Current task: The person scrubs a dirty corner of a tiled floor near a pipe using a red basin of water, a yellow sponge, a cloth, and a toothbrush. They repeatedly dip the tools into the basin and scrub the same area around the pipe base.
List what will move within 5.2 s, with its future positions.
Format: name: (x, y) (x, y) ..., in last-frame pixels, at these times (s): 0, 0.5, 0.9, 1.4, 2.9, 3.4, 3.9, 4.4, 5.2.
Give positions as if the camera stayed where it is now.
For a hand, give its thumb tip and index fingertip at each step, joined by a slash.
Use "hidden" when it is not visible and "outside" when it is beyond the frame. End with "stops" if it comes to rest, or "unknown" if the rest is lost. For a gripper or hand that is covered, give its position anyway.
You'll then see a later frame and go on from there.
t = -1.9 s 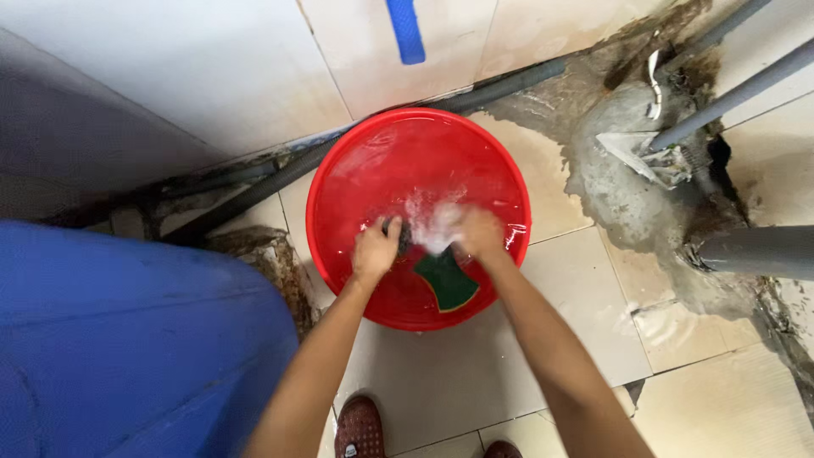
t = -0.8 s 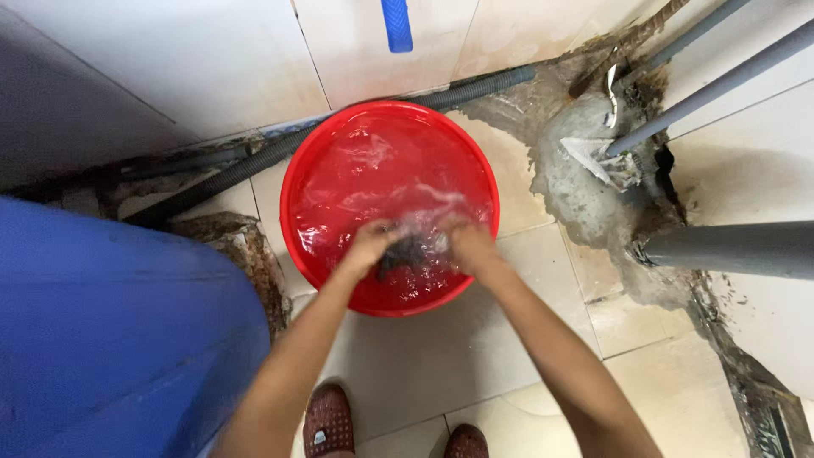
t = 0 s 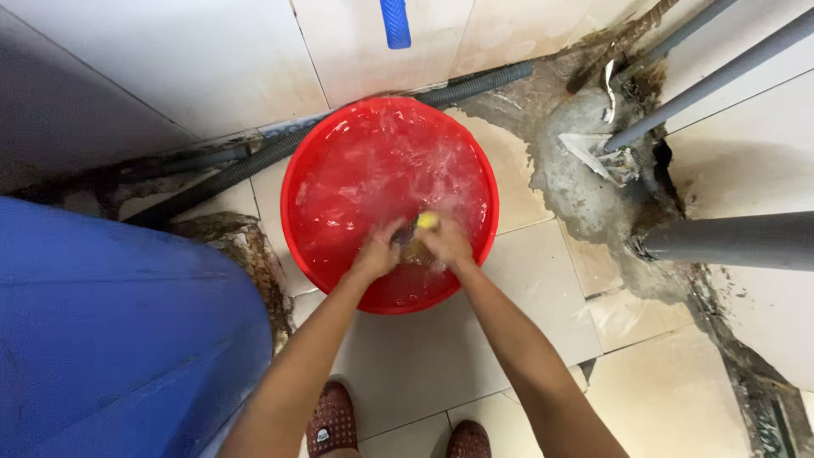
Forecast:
yellow and green sponge: (421, 237) (394, 230) (377, 229) (411, 248) hidden hidden hidden hidden hidden
dark steel wool scourer: (402, 237) (386, 256) (385, 257) (384, 258) hidden hidden hidden hidden hidden
grey-white mesh cloth: (439, 261) (438, 241) (451, 235) (439, 238) (563, 276) outside outside outside (458, 254)
left hand: (400, 245)/(405, 216) (408, 233)/(403, 222) (380, 244)/(370, 216) (431, 226)/(427, 220) (735, 106)/(629, 12) unknown
right hand: (418, 231)/(424, 216) (421, 228)/(420, 215) (460, 217)/(458, 214) (409, 262)/(440, 182) (665, 162)/(644, 165) unknown

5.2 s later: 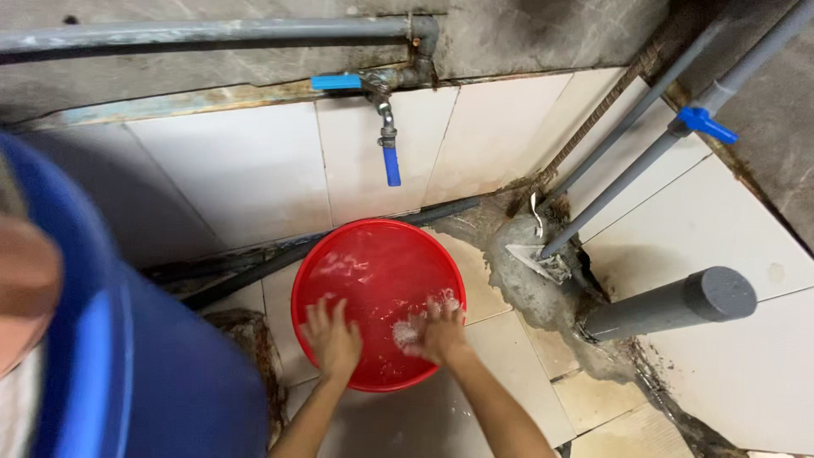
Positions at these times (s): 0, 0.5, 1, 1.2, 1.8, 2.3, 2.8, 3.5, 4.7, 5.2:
large red plastic basin: (378, 304) (379, 297) (377, 311) (383, 319) (394, 329) (382, 322) stops
grey-white mesh cloth: (417, 327) (435, 324) (443, 332) (449, 340) (464, 341) (449, 340) (485, 288) (483, 265) (486, 273) (484, 280)
white toothbrush: (537, 215) (537, 215) (537, 215) (537, 215) (537, 215) (537, 215) (537, 215) (537, 215) (524, 270) (551, 285)
left hand: (353, 326)/(340, 302) (334, 358)/(315, 342) (338, 375)/(317, 353) (349, 381)/(327, 360) (370, 399)/(337, 391) (462, 364)/(427, 313) (484, 296)/(490, 281) (475, 270)/(484, 265) (477, 272)/(486, 270) (475, 279)/(486, 274)
right hand: (420, 334)/(426, 324) (446, 327)/(456, 305) (446, 336)/(460, 312) (453, 341)/(464, 316) (473, 343)/(475, 320) (451, 341)/(444, 315) (518, 280)/(513, 278) (520, 228)/(519, 223) (525, 295)/(531, 289) (551, 304)/(556, 299)

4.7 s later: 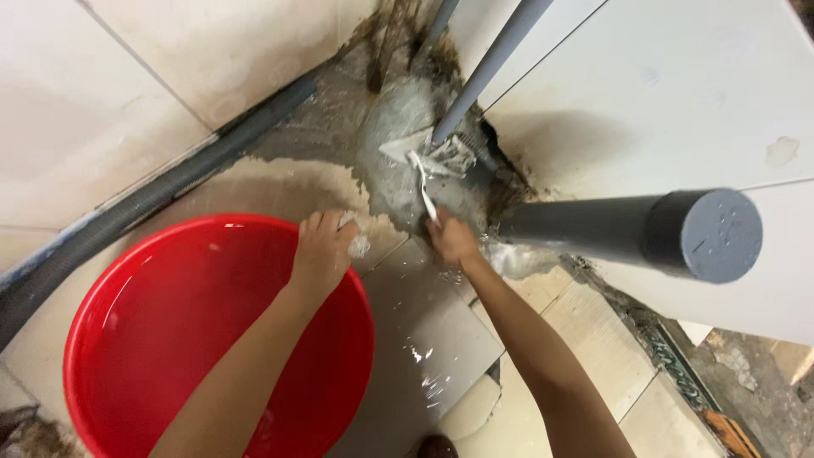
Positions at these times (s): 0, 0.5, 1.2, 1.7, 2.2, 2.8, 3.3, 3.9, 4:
grey-white mesh cloth: (355, 239) (355, 254) stops
white toothbrush: (425, 191) (463, 200) (449, 199) (440, 192) (433, 184) (431, 189) (440, 190) (442, 194) (429, 190)
left hand: (341, 243)/(354, 235) (340, 257)/(354, 243) (343, 263)/(360, 249) stops
right hand: (432, 230)/(439, 215) (467, 236)/(474, 223) (474, 235)/(473, 208) (465, 236)/(463, 223) (459, 233)/(452, 197) (449, 229)/(452, 229) (448, 213)/(451, 211) (441, 203)/(449, 210) (439, 214)/(447, 221)

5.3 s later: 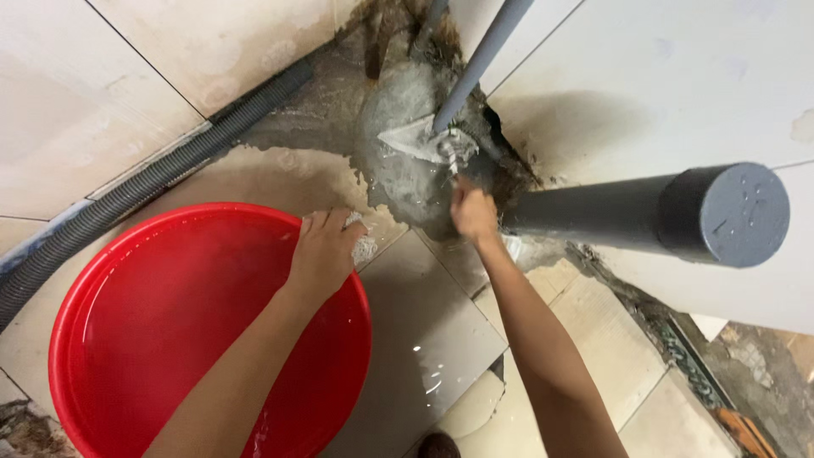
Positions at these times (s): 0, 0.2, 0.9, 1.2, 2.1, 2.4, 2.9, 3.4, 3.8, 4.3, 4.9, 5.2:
grey-white mesh cloth: (361, 242) (362, 241) (361, 244) (362, 244) (364, 242) (362, 242) (361, 240) (339, 247) (269, 292) (291, 306) (245, 306) (208, 316)
white toothbrush: (453, 165) (427, 173) (453, 181) (426, 192) (396, 174) (406, 178) (440, 182) (437, 183) (431, 191) (444, 231) (445, 244) (421, 242)
small dark clump of hair: hidden hidden hidden hidden hidden hidden hidden hidden hidden (417, 192) (415, 205) (384, 202)
left hand: (347, 244)/(362, 233) (349, 246)/(364, 232) (345, 245)/(361, 233) (348, 245)/(359, 233) (347, 247)/(364, 232) (349, 244)/(364, 229) (346, 243)/(361, 231) (315, 277)/(333, 249) (245, 323)/(273, 292) (301, 366)/(289, 296) (230, 292)/(226, 282) (204, 308)/(202, 297)
right hand: (450, 189)/(451, 187) (430, 193)/(435, 192) (464, 205)/(469, 217) (435, 221)/(440, 208) (404, 187)/(400, 190) (416, 196)/(416, 187) (446, 197)/(439, 201) (443, 199)/(436, 200) (447, 207)/(429, 200) (457, 245)/(440, 242) (459, 257)/(440, 255) (438, 255)/(418, 255)

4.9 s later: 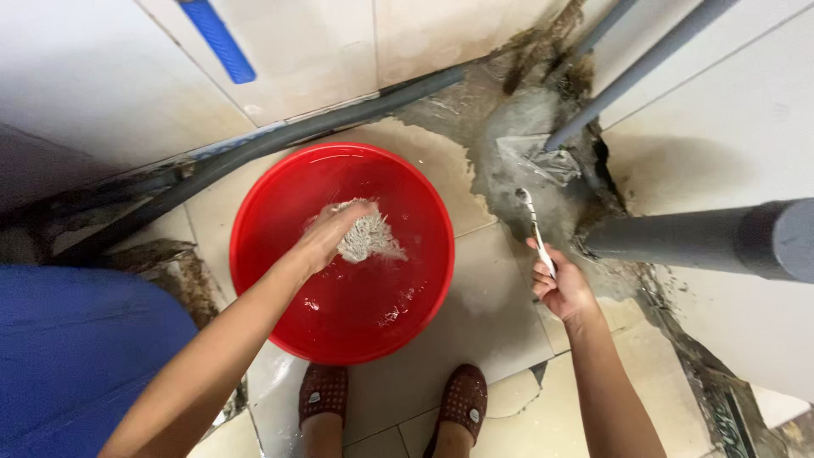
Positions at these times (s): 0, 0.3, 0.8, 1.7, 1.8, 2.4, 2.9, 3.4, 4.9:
grey-white mesh cloth: (362, 234) (359, 219) (478, 248) (447, 349) stops
white toothbrush: (537, 233) (519, 223) (520, 214) (453, 156) (438, 152) (403, 153) (425, 157) (435, 150) (564, 182)
small dark clump of hair: (520, 193) (499, 182) (502, 162) (422, 133) (405, 134) hidden hidden hidden (429, 164)
left hand: (366, 214)/(359, 209) (367, 207)/(367, 200) (491, 243)/(497, 238) (432, 170)/(429, 164) (410, 157)/(400, 147) (377, 148)/(381, 144) (371, 158)/(379, 158) (385, 154)/(388, 153) (437, 166)/(441, 162)
right hand: (546, 246)/(529, 242) (531, 236)/(513, 233) (525, 224)/(507, 220) (470, 168)/(456, 174) (456, 166)/(444, 172) (426, 178)/(420, 179) (442, 179)/(436, 178) (448, 178)/(441, 177) (564, 210)/(567, 186)

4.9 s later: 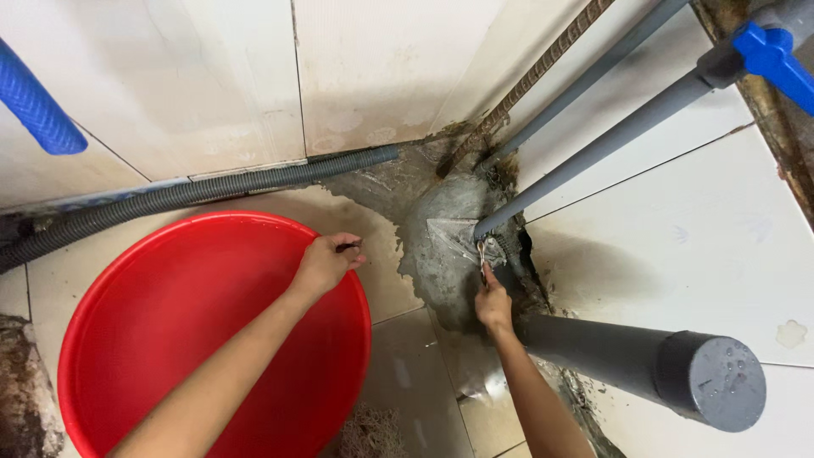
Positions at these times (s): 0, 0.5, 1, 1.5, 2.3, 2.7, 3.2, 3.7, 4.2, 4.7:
white toothbrush: (483, 265) (489, 265) (487, 257) (479, 280) (427, 299) (493, 257) (495, 250) (472, 265) (453, 306) (432, 311)
small dark clump of hair: (346, 246) (352, 248) (349, 246) (353, 245) (386, 260) (371, 258) (367, 259) (364, 257) (366, 255) hidden
left hand: (354, 249)/(359, 243) (357, 253)/(362, 247) (356, 250)/(360, 245) (358, 250)/(362, 244) (395, 266)/(396, 267) (380, 261)/(384, 262) (376, 261)/(380, 262) (376, 259)/(379, 260) (374, 260)/(377, 261) (397, 264)/(402, 265)
right hand: (482, 292)/(486, 269) (484, 289)/(496, 267) (483, 272)/(484, 258) (482, 285)/(476, 271) (438, 314)/(425, 297) (484, 272)/(486, 261) (490, 265)/(490, 256) (479, 285)/(471, 269) (462, 316)/(437, 303) (441, 322)/(417, 311)

